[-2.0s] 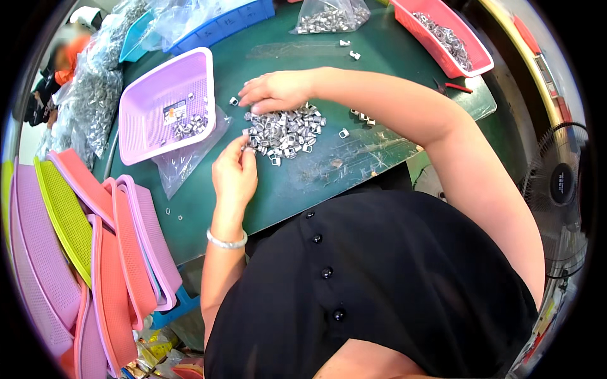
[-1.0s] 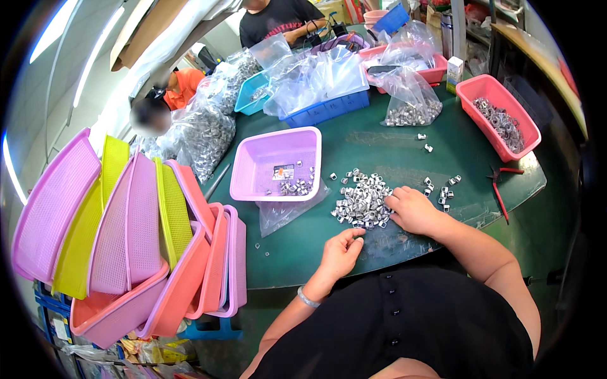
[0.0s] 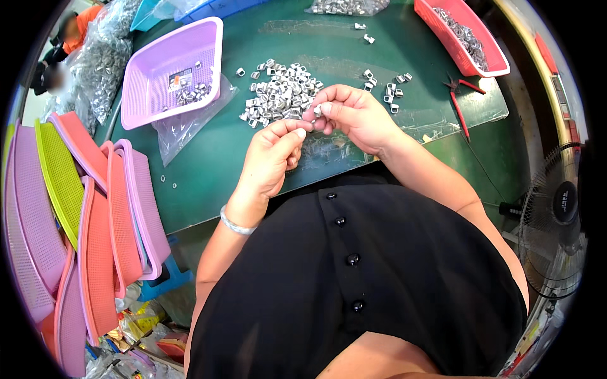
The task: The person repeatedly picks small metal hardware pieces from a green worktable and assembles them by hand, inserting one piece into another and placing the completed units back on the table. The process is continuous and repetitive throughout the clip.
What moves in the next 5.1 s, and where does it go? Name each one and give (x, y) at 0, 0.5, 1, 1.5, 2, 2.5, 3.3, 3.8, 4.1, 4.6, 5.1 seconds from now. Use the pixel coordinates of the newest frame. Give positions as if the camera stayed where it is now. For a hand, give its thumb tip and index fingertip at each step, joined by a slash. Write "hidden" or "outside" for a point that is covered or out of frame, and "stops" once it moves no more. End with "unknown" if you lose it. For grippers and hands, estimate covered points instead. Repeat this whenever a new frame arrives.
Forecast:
small silver metal buckle: (318, 111) (316, 117) (315, 117) (377, 96) hidden hidden hidden hidden hidden hidden hidden
small silver metal buckle: hidden hidden hidden (325, 111) (324, 111) (320, 125) hidden hidden hidden hidden hidden
small silver metal buckle: hidden hidden hidden hidden hidden hidden hidden (325, 111) (320, 116) (318, 126) hidden
left hand: (302, 130)/(310, 127) (307, 127)/(314, 130) (306, 127)/(315, 131) (302, 132)/(313, 132) (301, 129)/(312, 132) (311, 124)/(314, 134) (308, 126)/(319, 135) (307, 129)/(321, 137) (305, 127)/(315, 134) (310, 128)/(310, 137) (310, 131)/(319, 135)
right hand: (323, 106)/(314, 104) (322, 112)/(312, 113) (322, 114)/(315, 115) (382, 90)/(384, 87) (331, 115)/(328, 104) (322, 130)/(319, 120) (323, 133)/(326, 122) (330, 118)/(335, 104) (325, 123)/(323, 113) (323, 130)/(310, 101) (334, 127)/(323, 108)

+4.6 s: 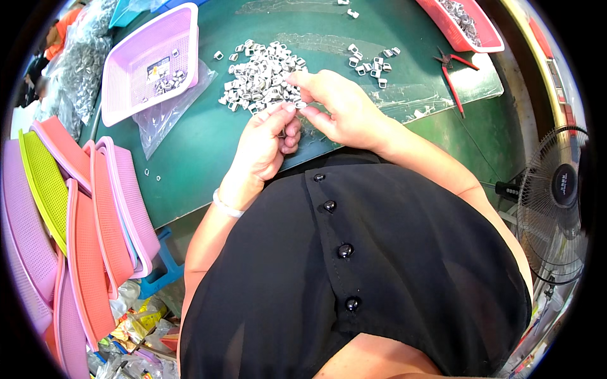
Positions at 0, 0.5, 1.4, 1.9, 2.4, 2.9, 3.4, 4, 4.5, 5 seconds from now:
small silver metal buckle: hidden hidden (300, 94) (314, 77) (317, 78) (311, 87) (308, 99) (309, 97) (302, 106) (294, 111)
right hand: (307, 108)/(289, 77) (318, 105)/(305, 85) (305, 92)/(304, 92) (316, 73)/(314, 80) (319, 75)/(318, 82) (314, 83)/(310, 90) (309, 91)/(309, 97) (311, 89)/(310, 98) (304, 97)/(305, 103) (302, 112)/(295, 106)

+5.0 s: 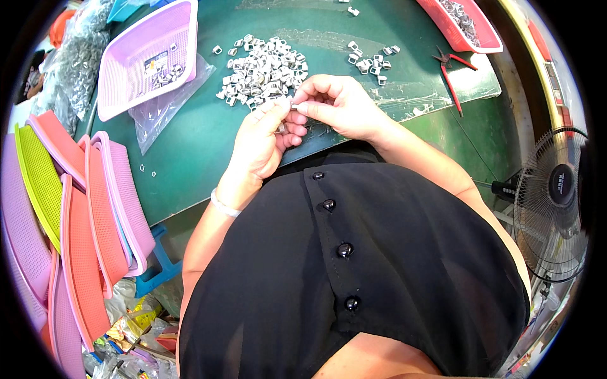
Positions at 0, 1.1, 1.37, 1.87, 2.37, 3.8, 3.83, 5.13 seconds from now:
small silver metal buckle: hidden (295, 94) (297, 102) (300, 106) (298, 110) hidden hidden hidden
left hand: (285, 103)/(295, 105) (280, 107)/(289, 105) (288, 107)/(293, 106) (289, 106)/(291, 109) (290, 109)/(293, 109) (288, 111)/(298, 119) stops
right hand: (301, 107)/(295, 100) (305, 96)/(307, 90) (305, 103)/(306, 98) (308, 110)/(308, 106) (306, 116)/(306, 109) (309, 109)/(304, 104) (309, 109)/(304, 104) (362, 61)/(362, 54)

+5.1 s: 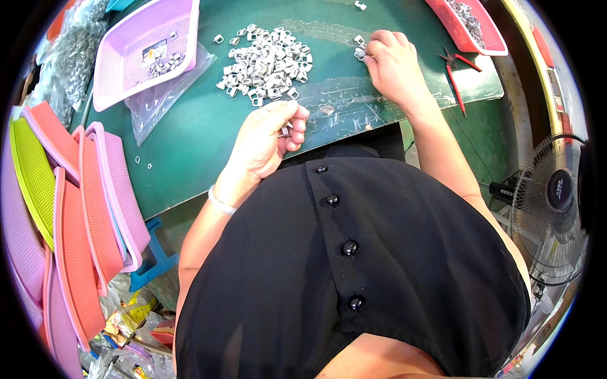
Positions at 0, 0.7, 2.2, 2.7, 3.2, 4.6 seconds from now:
small silver metal buckle: hidden (304, 81) (303, 101) (305, 107) (305, 108) (310, 98)
right hand: (368, 56)/(369, 49) (309, 85)/(309, 75) (313, 106)/(300, 79) (313, 109)/(295, 93) (313, 113)/(298, 92) (318, 99)/(311, 71)

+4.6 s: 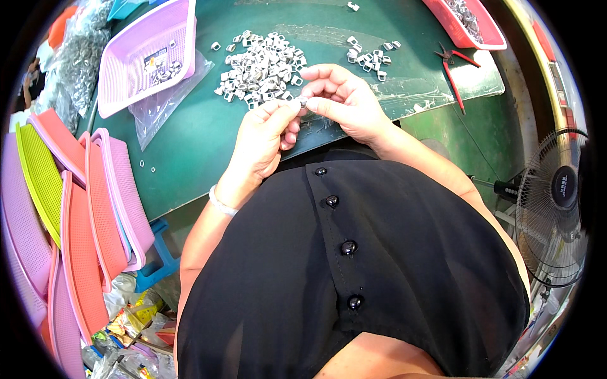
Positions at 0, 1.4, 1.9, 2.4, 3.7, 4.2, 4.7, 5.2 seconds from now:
small silver metal buckle: hidden (298, 100) (298, 101) (299, 104) (298, 97) (296, 96) (308, 42) (353, 5)
left hand: (293, 102)/(300, 112) (299, 107)/(299, 101) (299, 108)/(299, 105) (288, 101)/(296, 109) (289, 98)/(294, 103) (290, 99)/(294, 105) (280, 104)/(290, 109) (277, 107)/(287, 109)
right hand: (311, 102)/(303, 75) (312, 100)/(305, 96) (312, 100)/(305, 97) (310, 105)/(305, 101) (316, 110)/(309, 99) (311, 108)/(307, 99) (313, 44)/(313, 42) (355, 7)/(355, 2)

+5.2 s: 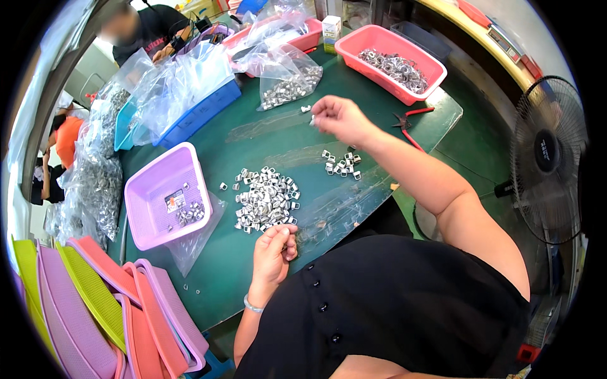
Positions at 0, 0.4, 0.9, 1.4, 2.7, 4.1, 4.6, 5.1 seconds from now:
small silver metal buckle: hidden hidden hidden hidden (292, 207) (320, 178) hidden hidden
right hand: (315, 122)/(314, 116) (367, 42)/(361, 35) (305, 197)/(299, 192) (300, 210)/(298, 206) (321, 185)/(318, 178) (329, 178)/(328, 173) (297, 185)/(299, 178) (298, 183)/(298, 177)

